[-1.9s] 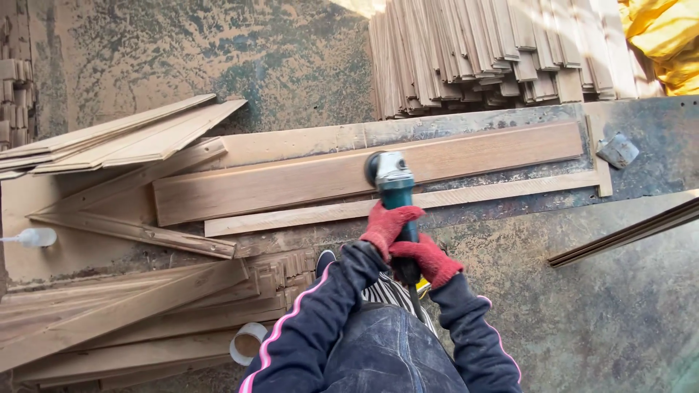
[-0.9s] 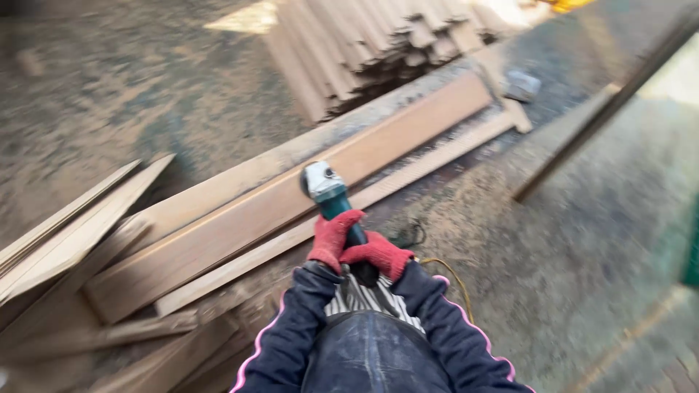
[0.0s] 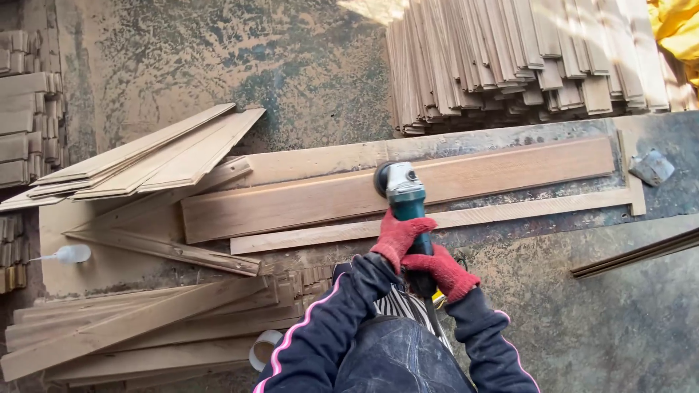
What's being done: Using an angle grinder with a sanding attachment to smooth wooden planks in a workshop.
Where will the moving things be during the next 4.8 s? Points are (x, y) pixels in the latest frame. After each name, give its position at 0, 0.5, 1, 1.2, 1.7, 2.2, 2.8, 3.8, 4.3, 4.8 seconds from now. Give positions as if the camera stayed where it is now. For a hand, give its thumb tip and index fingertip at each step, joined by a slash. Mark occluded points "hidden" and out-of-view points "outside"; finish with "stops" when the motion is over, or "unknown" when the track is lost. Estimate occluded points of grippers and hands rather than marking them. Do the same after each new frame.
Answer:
teal angle grinder: (407, 207) (354, 225) (393, 208) (350, 220) (455, 207) (359, 205) (202, 218) (432, 194) (317, 235) (414, 230)
left hand: (434, 221)/(411, 209) (382, 220)/(375, 223) (430, 239)/(411, 214) (373, 216)/(367, 220) (472, 219)/(456, 208) (386, 212)/(370, 207) (226, 213)/(229, 213) (465, 209)/(442, 200) (344, 235)/(337, 236) (436, 243)/(427, 237)
right hand: (403, 261)/(410, 255) (363, 289)/(369, 270) (389, 269)/(397, 255) (360, 281)/(365, 265) (436, 247)/(440, 241) (356, 252)/(362, 241) (204, 263)/(221, 251) (421, 232)/(422, 228) (314, 288)/(321, 273) (398, 269)/(403, 264)

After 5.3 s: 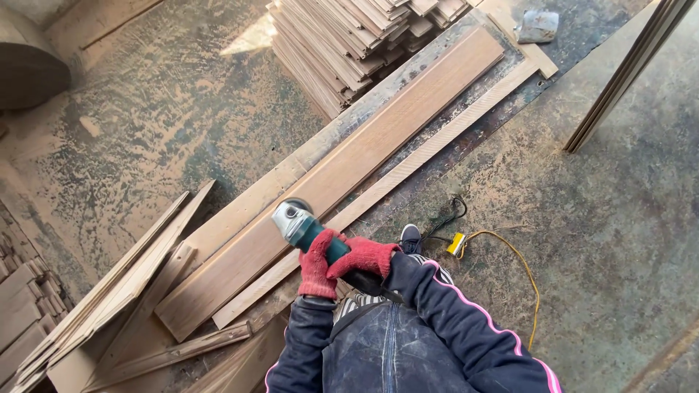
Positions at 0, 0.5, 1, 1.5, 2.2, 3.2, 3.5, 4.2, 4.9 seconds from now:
teal angle grinder: (312, 237) (412, 168) (381, 197) (377, 187) (454, 153) (319, 210) (325, 213) (334, 207) (301, 247)
long reddish wooden plank: (336, 178) (336, 178) (336, 178) (336, 178) (311, 170) (298, 182) stops
left hand: (331, 226)/(321, 231) (433, 167)/(418, 170) (415, 192)/(398, 193) (408, 192)/(389, 189) (333, 144)/(323, 144) (345, 206)/(340, 203) (352, 208)/(340, 205) (355, 206)/(346, 206) (326, 235)/(320, 237)
right hand: (325, 276)/(333, 263) (417, 208)/(419, 205) (394, 238)/(395, 229) (390, 241)/(388, 220) (451, 202)/(438, 178) (332, 252)/(332, 232) (340, 258)/(339, 237) (346, 251)/(350, 234) (319, 285)/(311, 261)

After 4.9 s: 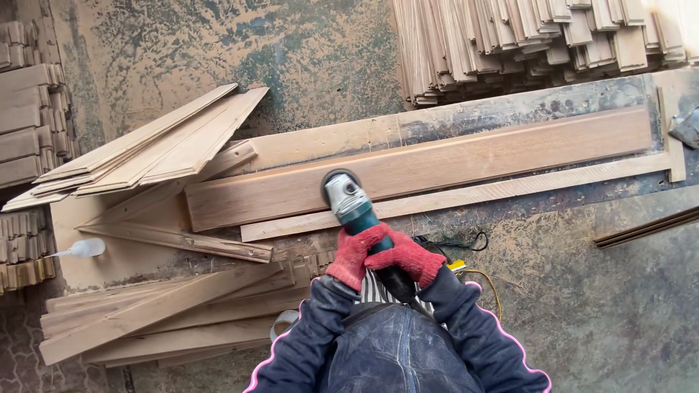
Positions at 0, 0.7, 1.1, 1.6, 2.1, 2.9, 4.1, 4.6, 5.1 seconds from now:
teal angle grinder: (359, 219) (330, 204) (203, 231) (383, 206) (280, 215) (440, 198) (451, 194) (613, 188) (618, 175)
long reddish wooden plank: (418, 168) (418, 168) (418, 168) (418, 168) (418, 168) (418, 168) (418, 168) (454, 164) (463, 161)
left hand: (392, 225)/(378, 220) (357, 207)/(349, 207) (226, 227)/(228, 222) (411, 216)/(399, 210) (301, 213)/(302, 215) (465, 214)/(454, 206) (472, 213)/(455, 202) (476, 145)/(464, 142) (467, 139)/(453, 143)
right hand: (361, 267)/(361, 238) (331, 249)/(339, 235) (203, 275)/(219, 254) (377, 255)/(385, 240) (281, 255)/(289, 240) (430, 239)/(433, 227) (440, 236)/(443, 225) (592, 223)/(584, 207) (608, 203)/(599, 194)

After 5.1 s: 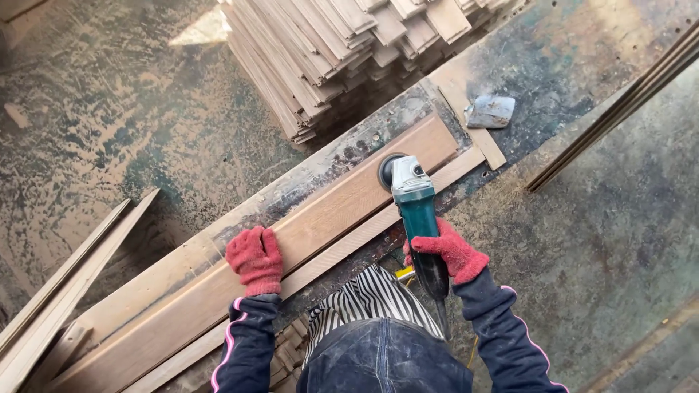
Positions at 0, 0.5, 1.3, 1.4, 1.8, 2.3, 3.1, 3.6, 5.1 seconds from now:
teal angle grinder: (415, 205) (365, 229) (391, 215) (412, 193) (442, 172) (434, 176) (412, 182) (354, 222) (353, 239)
long reddish wooden plank: (268, 260) (255, 274) (267, 254) (265, 255) (266, 256) (266, 253) (257, 261) (249, 262) (257, 260)
right hand: (408, 245)/(412, 227) (369, 277)/(365, 244) (397, 260)/(387, 233) (412, 234)/(401, 211) (441, 214)/(432, 200) (431, 216)/(422, 198) (410, 223)/(409, 207) (362, 269)/(357, 240) (363, 283)/(354, 247)

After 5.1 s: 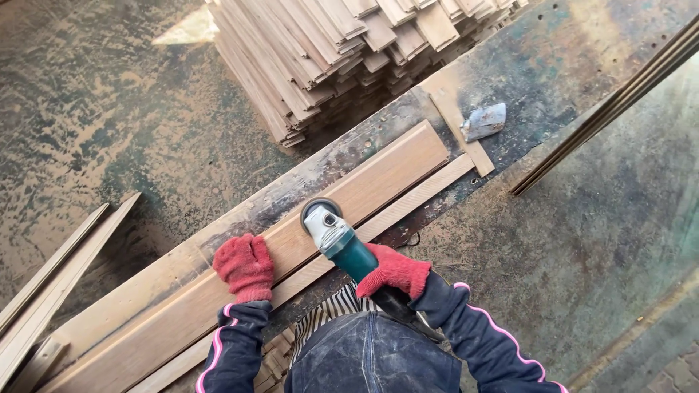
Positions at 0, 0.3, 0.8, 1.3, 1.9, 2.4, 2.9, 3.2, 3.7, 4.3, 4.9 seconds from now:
teal angle grinder: (347, 251) (408, 194) (335, 249) (422, 189) (331, 258) (460, 184) (435, 214) (372, 261) (460, 163) (360, 248) (388, 217)
long reddish wooden plank: (249, 271) (247, 278) (247, 281) (251, 266) (249, 265) (264, 263) (269, 264) (267, 262) (264, 260) (269, 260) (260, 263)
left hand: (260, 238)/(253, 241) (263, 239)/(256, 243) (256, 242)/(250, 247) (264, 233)/(258, 237) (271, 242)/(269, 233) stops
right hand: (357, 297)/(348, 259) (403, 238)/(404, 220) (345, 295)/(338, 260) (410, 235)/(410, 215) (329, 305)/(333, 274) (444, 221)/(442, 206) (426, 253)/(420, 232) (373, 311)/(370, 274) (450, 202)/(441, 187) (361, 293)/(361, 261) (381, 264)/(378, 242)

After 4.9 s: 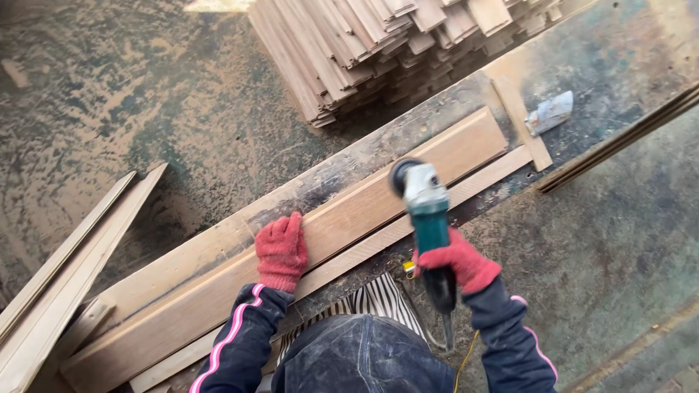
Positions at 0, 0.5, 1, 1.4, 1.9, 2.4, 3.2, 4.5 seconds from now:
teal angle grinder: (429, 216) (422, 230) (372, 261) (432, 213) (353, 256) (362, 249) (342, 255) (349, 247)
left hand: (301, 230)/(300, 216) (275, 249)/(268, 238) (277, 243)/(270, 233) (277, 244)/(270, 233) (276, 242)/(270, 232) stops
right hand: (418, 265)/(414, 240) (411, 277)/(412, 250) (371, 310)/(369, 271) (416, 261)/(417, 236) (350, 307)/(351, 269) (346, 299)/(352, 270) (330, 307)/(336, 273) (337, 296)/(343, 265)

